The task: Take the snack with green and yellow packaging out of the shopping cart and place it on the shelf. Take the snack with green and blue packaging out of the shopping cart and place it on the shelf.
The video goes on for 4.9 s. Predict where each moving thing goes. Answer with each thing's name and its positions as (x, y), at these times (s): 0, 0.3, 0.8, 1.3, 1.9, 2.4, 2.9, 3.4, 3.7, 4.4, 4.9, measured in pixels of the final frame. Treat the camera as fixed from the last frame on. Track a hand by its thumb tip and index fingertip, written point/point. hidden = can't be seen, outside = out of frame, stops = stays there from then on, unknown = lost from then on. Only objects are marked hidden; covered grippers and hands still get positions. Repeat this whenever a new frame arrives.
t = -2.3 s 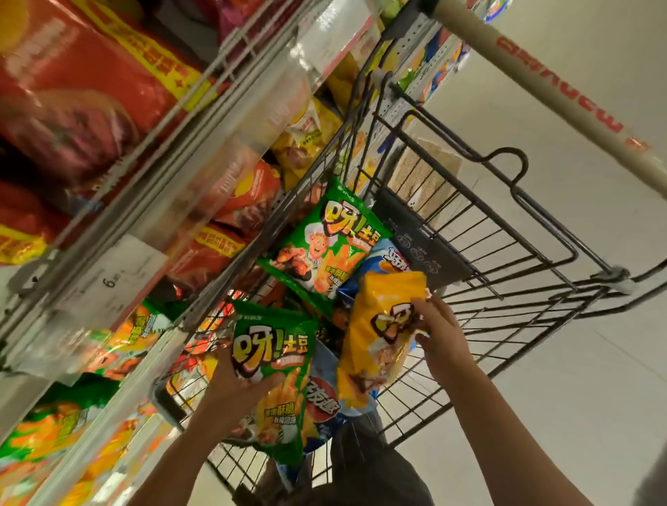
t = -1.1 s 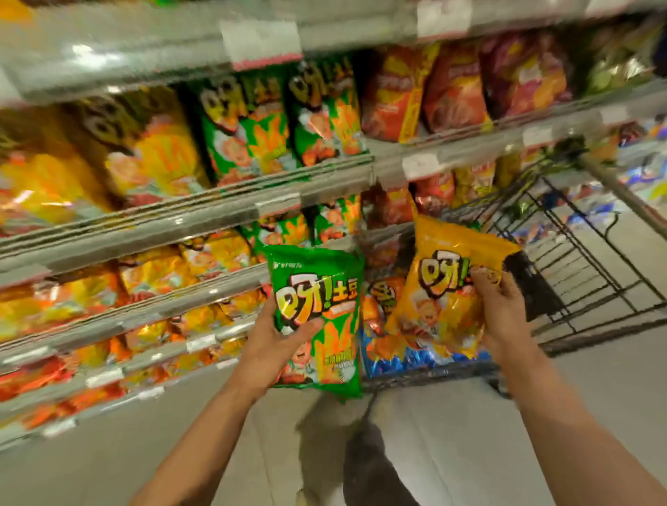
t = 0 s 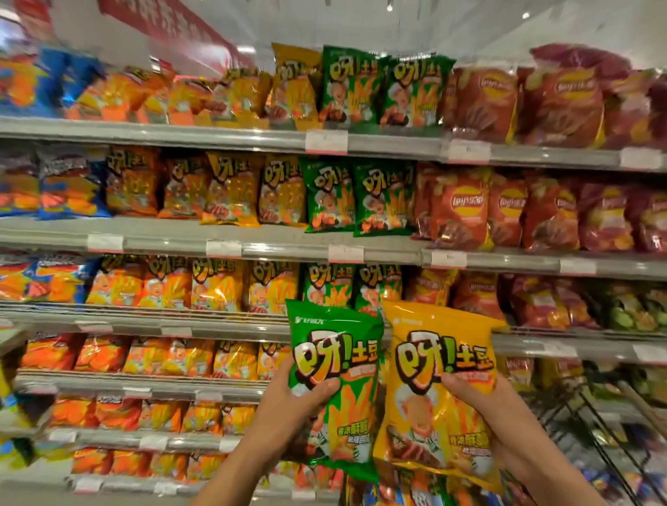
green potato snack bag: (333, 388) (348, 276) (375, 198) (387, 203) stops
yellow potato snack bag: (440, 391) (460, 327) (432, 268) (431, 264) (436, 282) (335, 257) (279, 196) (273, 202) (271, 194) stops
left hand: (338, 380)/(320, 354) (353, 273)/(337, 258) (380, 186)/(367, 196) (392, 198)/(377, 200) (376, 225)/(352, 205) (282, 247)/(267, 223) (240, 242)/(234, 219) (236, 244)/(239, 228) (241, 242)/(240, 219) (381, 375)/(391, 362) (471, 416)/(473, 402)
right hand: (445, 372)/(445, 351) (467, 310)/(470, 297) (444, 253)/(453, 253) (439, 253)/(454, 253) (444, 269)/(451, 265) (342, 237)/(346, 232) (285, 182)/(294, 182) (276, 194)/(287, 196) (287, 193)/(307, 186) (453, 447)/(459, 446) outside

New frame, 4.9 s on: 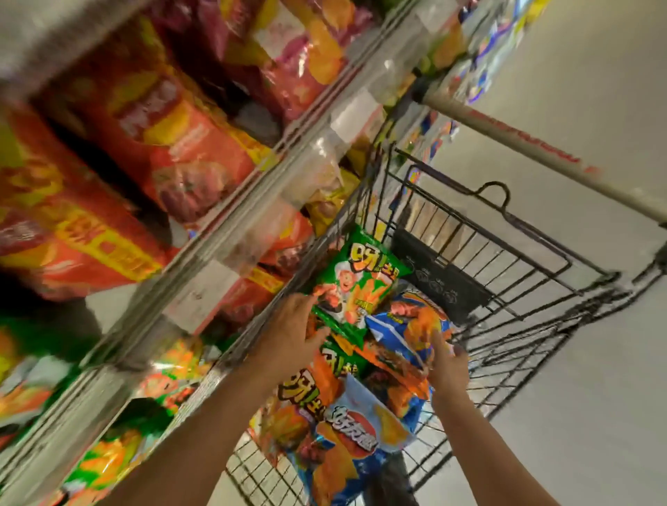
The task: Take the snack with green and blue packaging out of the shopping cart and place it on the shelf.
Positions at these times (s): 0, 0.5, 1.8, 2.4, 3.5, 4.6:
green potato snack bag: (356, 284) (368, 281) outside hidden hidden hidden
blue chip bag: (409, 326) (406, 329) outside hidden hidden hidden
left hand: (328, 323)/(315, 289) (360, 288)/(329, 268) unknown
right hand: (431, 331)/(447, 346) (412, 318)/(411, 328) outside unknown

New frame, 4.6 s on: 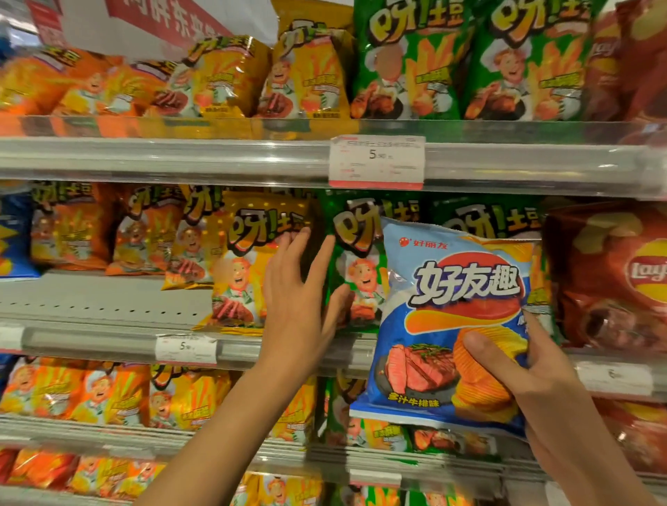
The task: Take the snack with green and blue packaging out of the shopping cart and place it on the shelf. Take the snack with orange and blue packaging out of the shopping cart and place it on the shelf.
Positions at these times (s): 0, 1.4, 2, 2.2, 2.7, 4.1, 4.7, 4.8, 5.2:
blue chip bag: (450, 329) (14, 235) outside outside outside stops
left hand: (343, 283)/(326, 242) outside outside outside (0, 420)/(16, 370) outside outside outside outside
right hand: (482, 345)/(479, 296) outside outside outside (45, 401)/(47, 373) outside outside outside outside

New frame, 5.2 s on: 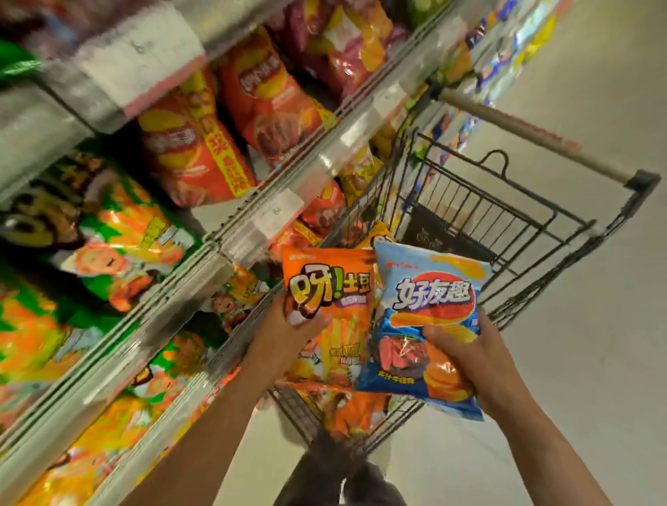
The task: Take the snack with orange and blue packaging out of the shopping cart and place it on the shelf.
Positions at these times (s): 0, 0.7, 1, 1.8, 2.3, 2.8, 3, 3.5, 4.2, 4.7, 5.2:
orange potato snack bag: (328, 318) outside outside hidden hidden hidden hidden hidden hidden hidden hidden
blue chip bag: (427, 329) outside outside hidden hidden hidden hidden hidden hidden hidden hidden
left hand: (330, 311)/(311, 286) outside outside unknown
right hand: (425, 330)/(438, 302) outside/(225, 495) outside unknown

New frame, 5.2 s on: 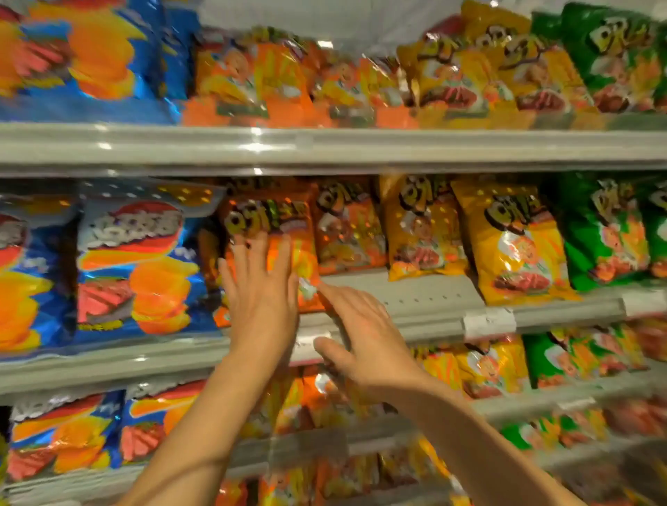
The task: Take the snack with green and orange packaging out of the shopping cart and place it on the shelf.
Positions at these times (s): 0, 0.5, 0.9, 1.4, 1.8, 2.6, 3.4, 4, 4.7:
orange potato snack bag: (271, 250) hidden hidden hidden hidden hidden hidden hidden (262, 223)
left hand: (293, 278)/(284, 242) (616, 487)/(617, 434) outside outside outside outside outside outside outside
right hand: (314, 334)/(316, 277) (609, 495)/(612, 452) outside outside outside outside outside outside outside

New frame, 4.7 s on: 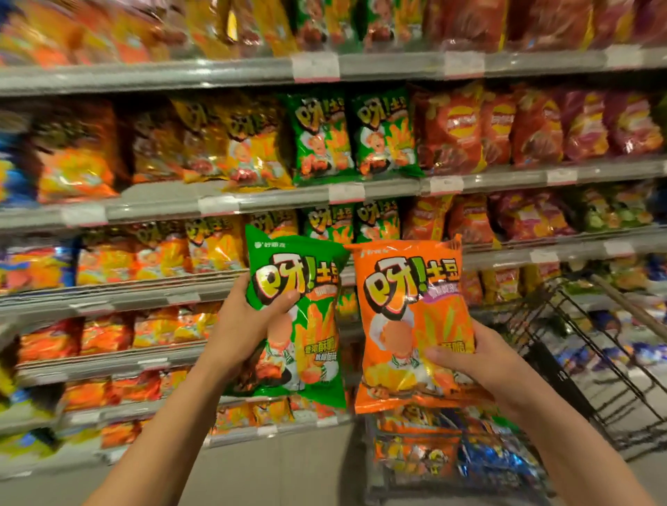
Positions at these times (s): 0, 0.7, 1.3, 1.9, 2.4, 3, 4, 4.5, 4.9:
green potato snack bag: (295, 318) (68, 269) (45, 234) (75, 186) (41, 185) (36, 183) (59, 189) (100, 185) (214, 177)
orange potato snack bag: (415, 326) (204, 261) (158, 221) (169, 173) (159, 149) (136, 158) (148, 161) (133, 143) (133, 143)
left hand: (291, 292)/(271, 272) (71, 245)/(75, 229) (44, 215)/(43, 206) (69, 173)/(55, 169) (30, 166)/(23, 160) (29, 167)/(29, 161) (49, 174)/(53, 168) (100, 175)/(107, 168) (222, 163)/(222, 155)
right hand: (420, 347)/(419, 317) (214, 272)/(229, 251) (167, 224)/(184, 212) (178, 171)/(184, 167) (163, 143)/(171, 144) (143, 158)/(152, 158) (151, 161)/(171, 170) (173, 170)/(179, 156) (283, 188)/(284, 174)

